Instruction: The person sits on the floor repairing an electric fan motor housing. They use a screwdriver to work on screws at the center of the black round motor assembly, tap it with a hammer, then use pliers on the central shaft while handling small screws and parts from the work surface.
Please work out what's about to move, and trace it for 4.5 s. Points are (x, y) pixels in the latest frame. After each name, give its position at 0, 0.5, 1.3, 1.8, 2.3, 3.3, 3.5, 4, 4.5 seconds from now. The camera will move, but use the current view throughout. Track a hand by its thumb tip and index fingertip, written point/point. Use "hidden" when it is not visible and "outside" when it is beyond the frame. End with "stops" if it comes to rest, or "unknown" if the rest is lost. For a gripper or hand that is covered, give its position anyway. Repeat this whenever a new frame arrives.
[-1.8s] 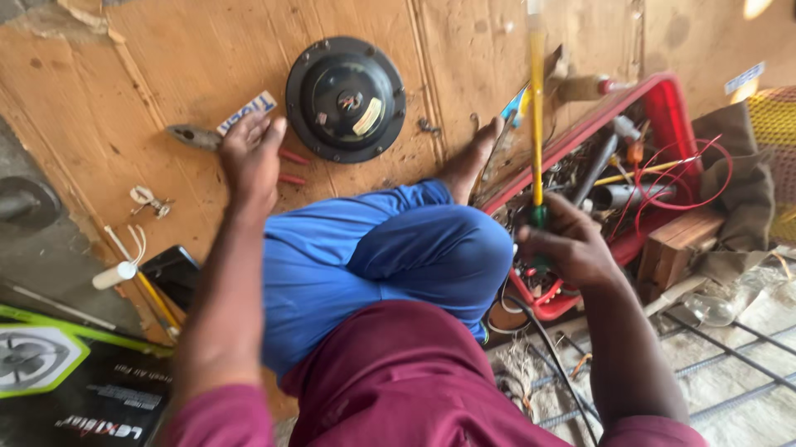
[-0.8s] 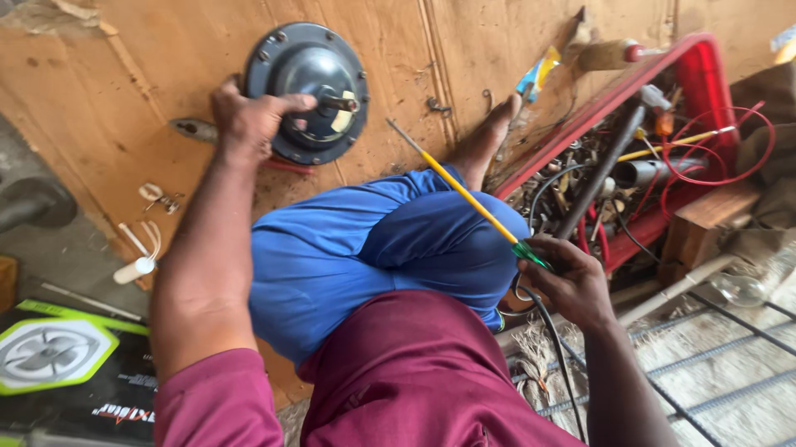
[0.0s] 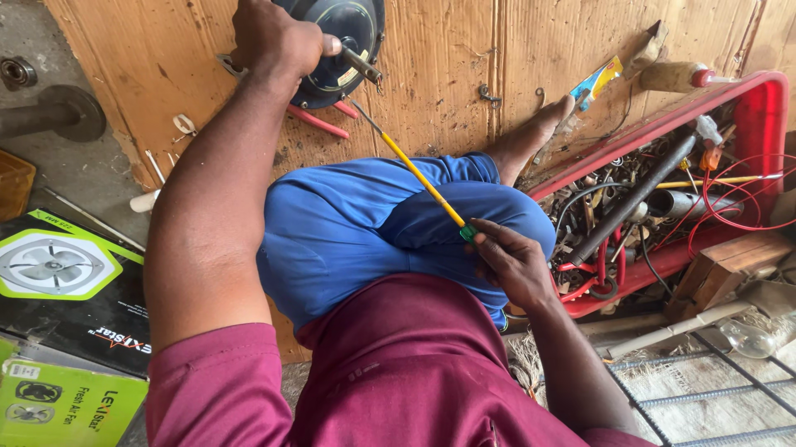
black round fan motor housing: (326, 42) (327, 42) (331, 42) (329, 45) (327, 36) (327, 43) (327, 43) (322, 25) (301, 35)
long yellow screwdriver with green handle: (423, 181) (420, 178) (421, 177) (422, 175) (414, 180) (418, 172) (417, 174) (423, 174) (402, 151)
left hand: (334, 40)/(281, 10) (335, 44)/(280, 2) (335, 40)/(300, 25) (335, 41)/(297, 28) (333, 42)/(280, 12) (333, 38)/(292, 20) (332, 38)/(294, 23) (342, 32)/outside (308, 28)/outside
right hand: (481, 239)/(474, 223) (478, 237)/(469, 221) (480, 234)/(472, 219) (465, 247)/(470, 211) (465, 239)/(454, 218) (468, 235)/(469, 217) (462, 244)/(466, 217) (484, 252)/(483, 241) (458, 250)/(439, 223)

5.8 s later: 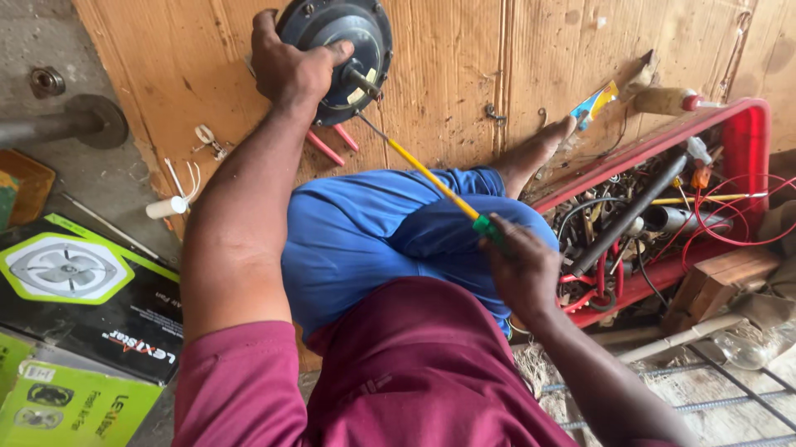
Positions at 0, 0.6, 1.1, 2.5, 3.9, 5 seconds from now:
black round fan motor housing: (335, 57) (333, 54) (393, 63) (349, 71) (353, 64) (359, 52)
long yellow screwdriver with green handle: (433, 179) (419, 181) (546, 159) (459, 174) (447, 180) (433, 185)
left hand: (344, 50)/(275, 18) (340, 43)/(278, 14) (407, 101)/(367, 49) (374, 41)/(344, 41) (366, 57)/(325, 44) (373, 55)/(322, 25)
right hand: (493, 239)/(498, 213) (505, 263)/(476, 243) (508, 284)/(512, 257) (514, 237)/(508, 225) (497, 240)/(501, 218) (489, 228)/(479, 211)

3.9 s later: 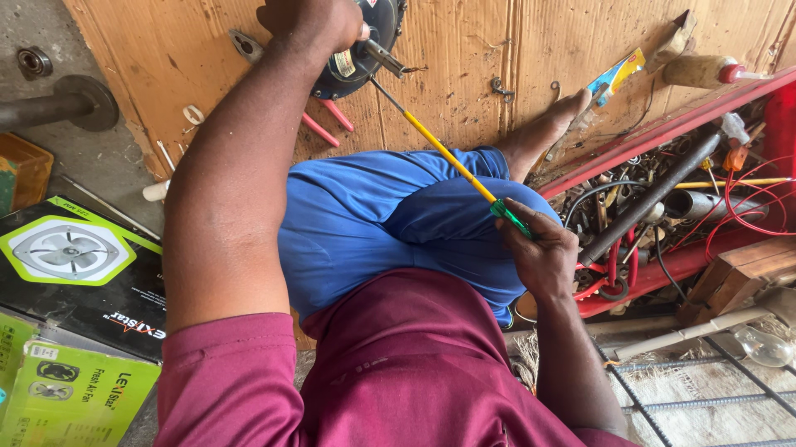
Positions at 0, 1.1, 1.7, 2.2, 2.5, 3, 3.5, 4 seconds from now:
black round fan motor housing: (352, 32) (355, 19) (349, 16) (334, 17) (330, 20) (333, 27) stops
long yellow screwdriver with green handle: (451, 159) (436, 165) (437, 164) (437, 152) (444, 154) stops
left hand: (365, 24)/(321, 10) (371, 22)/outside (364, 17)/outside (343, 15)/outside (346, 19)/outside (346, 23)/outside (346, 23)/outside (344, 18)/outside
right hand: (502, 224)/(508, 201) (494, 212)/(485, 193) (494, 255)/(499, 235) (510, 242)/(470, 213) (488, 217)/(494, 192) (493, 221)/(499, 194) stops

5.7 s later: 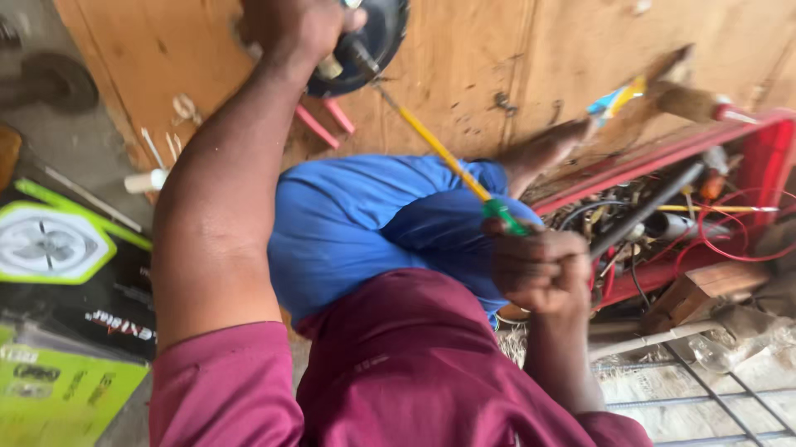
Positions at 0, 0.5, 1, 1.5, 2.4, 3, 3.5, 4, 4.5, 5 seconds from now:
black round fan motor housing: (348, 31) (348, 23) (350, 21) (350, 23) (350, 25) (421, 7) (396, 20) (358, 38) stops
long yellow screwdriver with green handle: (450, 161) (447, 162) (447, 161) (448, 167) (441, 163) (555, 141) (518, 145) (460, 177) stops
left hand: (360, 14)/outside (365, 12)/outside (364, 9)/outside (366, 14)/outside (359, 26)/outside (427, 59)/outside (399, 54)/outside (375, 32)/outside (374, 28)/outside (362, 25)/outside
right hand: (545, 270)/(512, 237) (489, 229)/(498, 202) (489, 230)/(495, 203) (492, 235)/(500, 209) (512, 270)/(474, 237) (507, 258)/(516, 228) (509, 240)/(514, 219) (497, 251)/(506, 225) (501, 244)/(494, 229) (501, 238)/(494, 225)

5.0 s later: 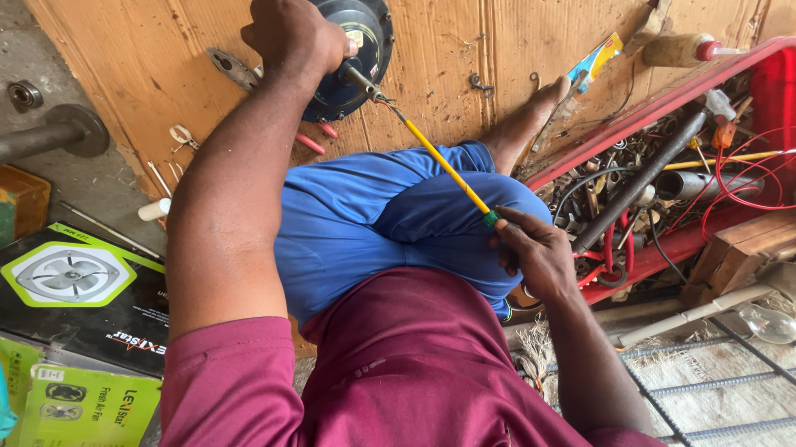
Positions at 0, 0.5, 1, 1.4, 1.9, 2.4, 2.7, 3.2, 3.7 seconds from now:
long yellow screwdriver with green handle: (451, 173) (457, 173) (442, 158) (449, 157) (394, 155) (457, 174) stops
right hand: (503, 222)/(496, 212) (521, 247)/(513, 224) (557, 257)/(514, 228) (501, 224)/(513, 196) (480, 245)/(476, 222) (500, 251)/(506, 218) (498, 249)/(503, 215) stops

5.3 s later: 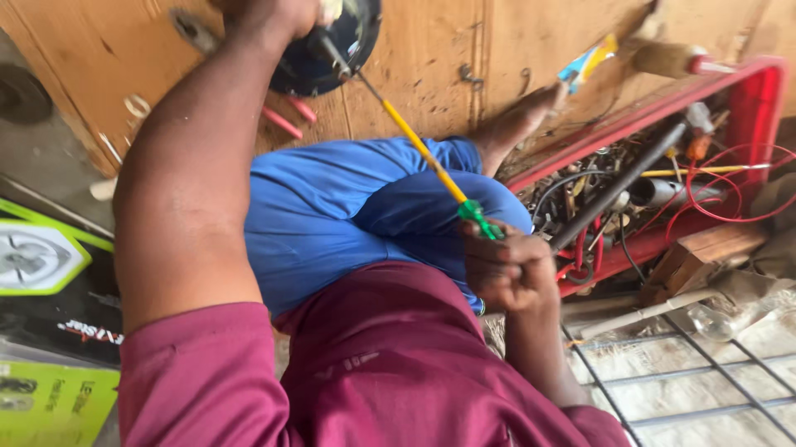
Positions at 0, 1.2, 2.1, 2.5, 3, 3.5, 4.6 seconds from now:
black round fan motor housing: hidden (318, 23) (306, 26) (307, 27) (306, 27) (309, 26) (323, 80)
long yellow screwdriver with green handle: (427, 155) (425, 159) (430, 152) (429, 153) (429, 153) (430, 150) (413, 192)
right hand: (489, 259)/(460, 232) (514, 267)/(484, 235) (472, 228)/(477, 201) (474, 228)/(476, 201) (473, 229)/(476, 202) (484, 228)/(487, 192) (459, 322)/(454, 303)

